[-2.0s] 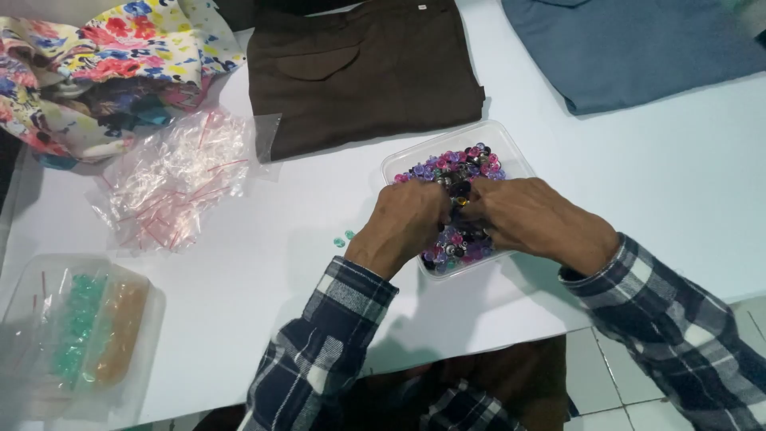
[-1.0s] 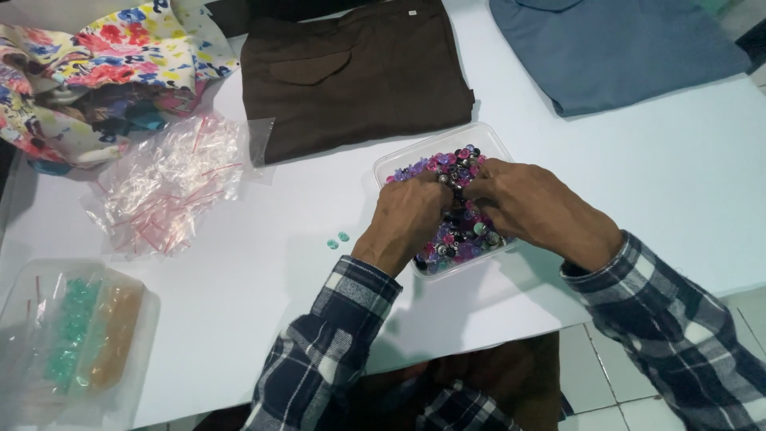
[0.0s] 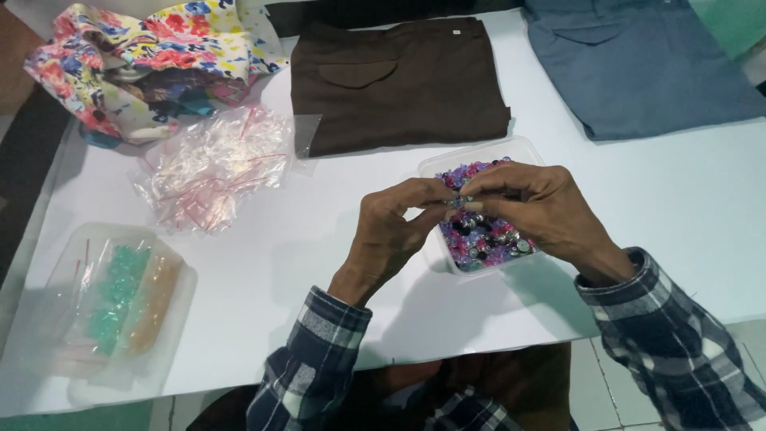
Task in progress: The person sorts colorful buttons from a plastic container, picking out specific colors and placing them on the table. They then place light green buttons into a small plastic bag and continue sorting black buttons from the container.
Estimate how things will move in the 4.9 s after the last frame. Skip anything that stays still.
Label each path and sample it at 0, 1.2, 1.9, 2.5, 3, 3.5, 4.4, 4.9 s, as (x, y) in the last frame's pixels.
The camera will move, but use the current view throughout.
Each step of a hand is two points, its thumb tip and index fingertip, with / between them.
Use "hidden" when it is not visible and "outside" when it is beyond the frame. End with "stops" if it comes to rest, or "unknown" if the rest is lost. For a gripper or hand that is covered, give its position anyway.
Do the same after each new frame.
light green button: (454, 204) hidden (355, 249) stops
light green button: (464, 200) hidden (376, 248) stops
light green button: hidden hidden hidden hidden (414, 169) (355, 261) (363, 269) (363, 269)
light green button: hidden hidden hidden hidden (494, 186) (379, 263) stops
left hand: (450, 208)/(458, 194) (419, 236)/(419, 223) (458, 189)/(465, 189) (472, 181)/(487, 178) (425, 181)/(416, 158) (357, 266)/(356, 251) (366, 278)/(351, 252) (480, 243)/(490, 239)
right hand: (473, 207)/(461, 187) (526, 210)/(507, 209) (514, 201)/(498, 196) (512, 191)/(503, 180) (497, 195)/(490, 177) (380, 271)/(375, 260) (459, 255)/(461, 230) (533, 234)/(506, 243)

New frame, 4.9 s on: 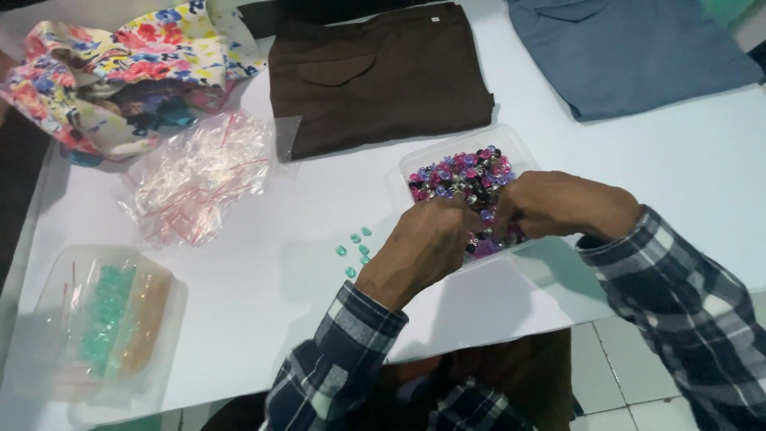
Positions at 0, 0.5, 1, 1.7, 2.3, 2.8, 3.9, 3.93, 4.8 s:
left hand: (467, 237)/(477, 232) (444, 249)/(450, 246) (450, 223)/(471, 198) (432, 200)/(463, 184) (425, 194)/(454, 183) (435, 188)/(455, 185) (435, 181)/(457, 168) (434, 185)/(456, 175) (424, 202)/(446, 194)
right hand: (521, 224)/(495, 235) (513, 202)/(477, 191) (506, 219)/(475, 226) (482, 236)/(467, 245) (475, 220)/(456, 223) (466, 230)/(465, 228) (487, 204)/(469, 203) (488, 205)/(470, 204) (501, 230)/(482, 236)

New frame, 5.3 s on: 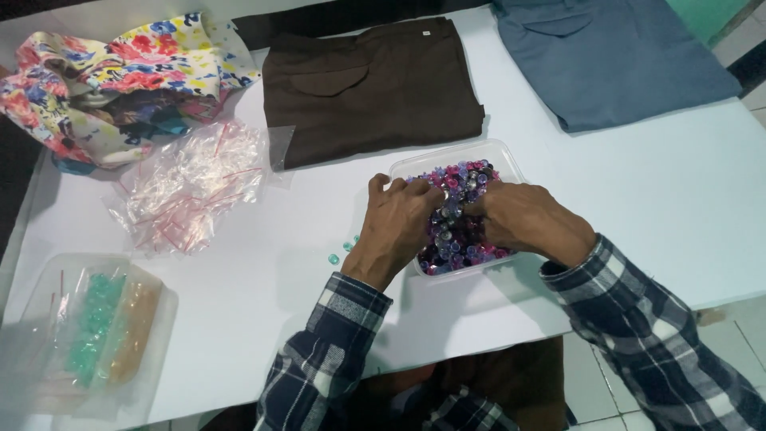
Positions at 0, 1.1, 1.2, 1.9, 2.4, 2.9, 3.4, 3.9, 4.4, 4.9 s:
light green button: hidden hidden hidden hidden hidden (446, 166) (439, 174) (336, 239) (327, 288) hidden
light green button: hidden hidden hidden hidden hidden (472, 165) (462, 170) (386, 245) (337, 286) hidden
left hand: (425, 209)/(442, 205) (427, 235)/(430, 231) (427, 238)/(429, 231) (442, 202)/(463, 179) (475, 187)/(483, 169) (444, 172)/(449, 157) (432, 181)/(438, 161) (339, 247)/(340, 237) (322, 293)/(325, 282) (388, 251)/(395, 241)
right hand: (488, 217)/(486, 214) (473, 223)/(468, 213) (477, 217)/(472, 203) (476, 196)/(469, 189) (477, 177)/(466, 185) (482, 161)/(472, 163) (468, 174)/(454, 161) (396, 251)/(386, 234) (361, 298)/(342, 287) (467, 223)/(450, 223)

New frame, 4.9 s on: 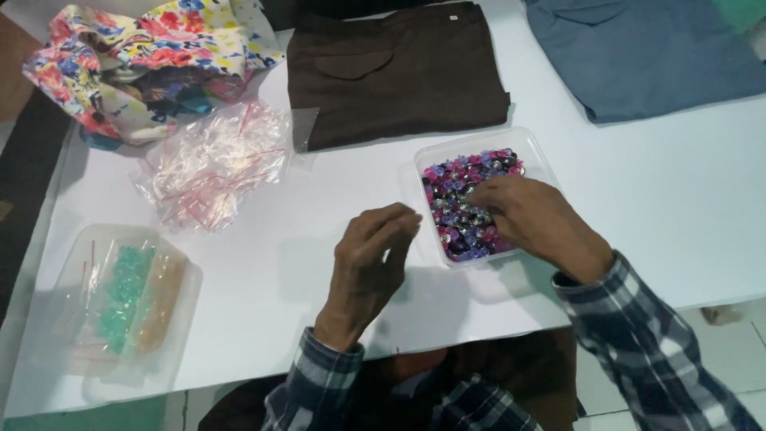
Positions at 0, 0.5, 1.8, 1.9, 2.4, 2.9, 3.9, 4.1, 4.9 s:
left hand: (415, 231)/(423, 221) (443, 209)/(457, 217) (458, 204)/(480, 205) (453, 182)/(476, 188) (423, 169)/(457, 167) (423, 171)/(456, 163) (433, 180)/(459, 175) (439, 196)/(458, 201) (445, 214)/(467, 193)
right hand: (493, 208)/(475, 208) (534, 214)/(512, 216) (511, 179)/(491, 178) (522, 181)/(507, 179) (526, 190)/(499, 190) (516, 181)/(489, 179) (499, 177)/(487, 176) (510, 221)/(481, 230) (524, 200)/(500, 207)

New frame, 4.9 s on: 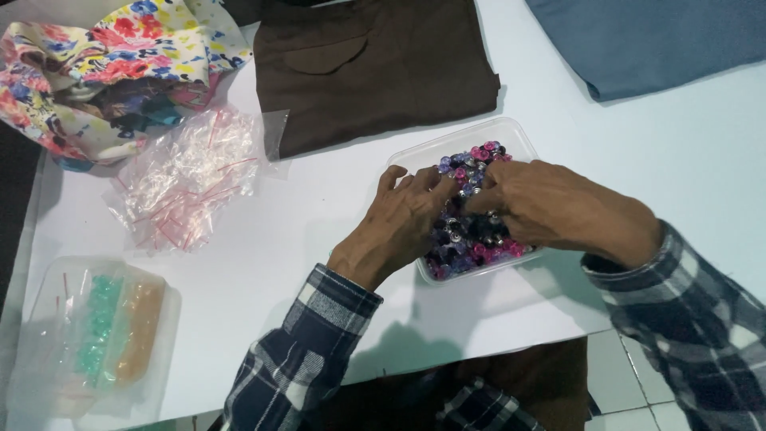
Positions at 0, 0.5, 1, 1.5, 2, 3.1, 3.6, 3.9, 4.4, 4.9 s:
left hand: (428, 223)/(450, 198) (417, 218)/(452, 181) (427, 227)/(459, 224) (434, 236)/(452, 236) (423, 226)/(431, 217) (411, 206)/(430, 201) (426, 234)/(435, 233) (388, 219)/(404, 209) (299, 289)/(304, 269) (319, 293)/(315, 259)
right hand: (510, 208)/(486, 214) (504, 204)/(468, 204) (575, 215)/(531, 221) (510, 222)/(510, 226) (513, 181)/(487, 180) (504, 175)/(493, 156) (476, 189)/(471, 172) (464, 199)/(455, 178) (325, 318)/(325, 301) (332, 297)/(337, 275)

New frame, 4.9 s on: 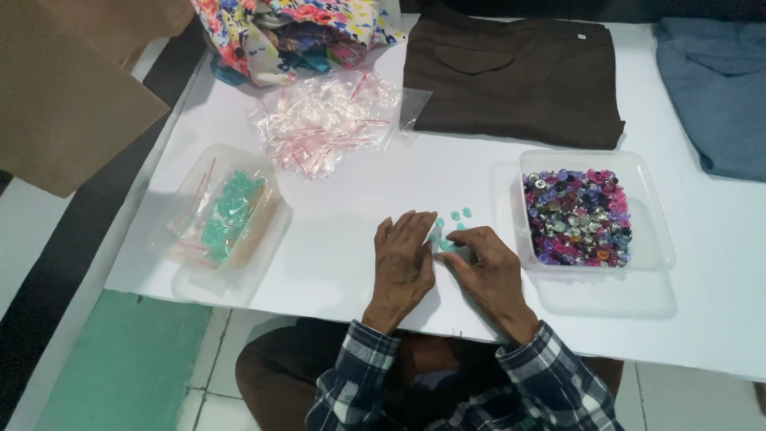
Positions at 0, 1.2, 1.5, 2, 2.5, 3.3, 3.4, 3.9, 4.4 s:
small clear zip bag: hidden hidden hidden hidden (369, 124) (426, 186) (433, 186) (442, 191) (431, 197)
left hand: (429, 246)/(438, 216) (428, 259)/(445, 221) (395, 229)/(402, 202) (351, 159)/(348, 128) (339, 165)/(340, 140) (421, 187)/(427, 175) (422, 189)/(426, 180) (424, 192)/(433, 176) (419, 205)/(428, 158)
right hand: (440, 253)/(450, 236) (437, 260)/(440, 211) (416, 242)/(410, 198) (358, 137)/(354, 111) (372, 121)/(369, 113) (431, 180)/(425, 170) (446, 183)/(438, 176) (456, 192)/(462, 178) (440, 192)/(430, 179)

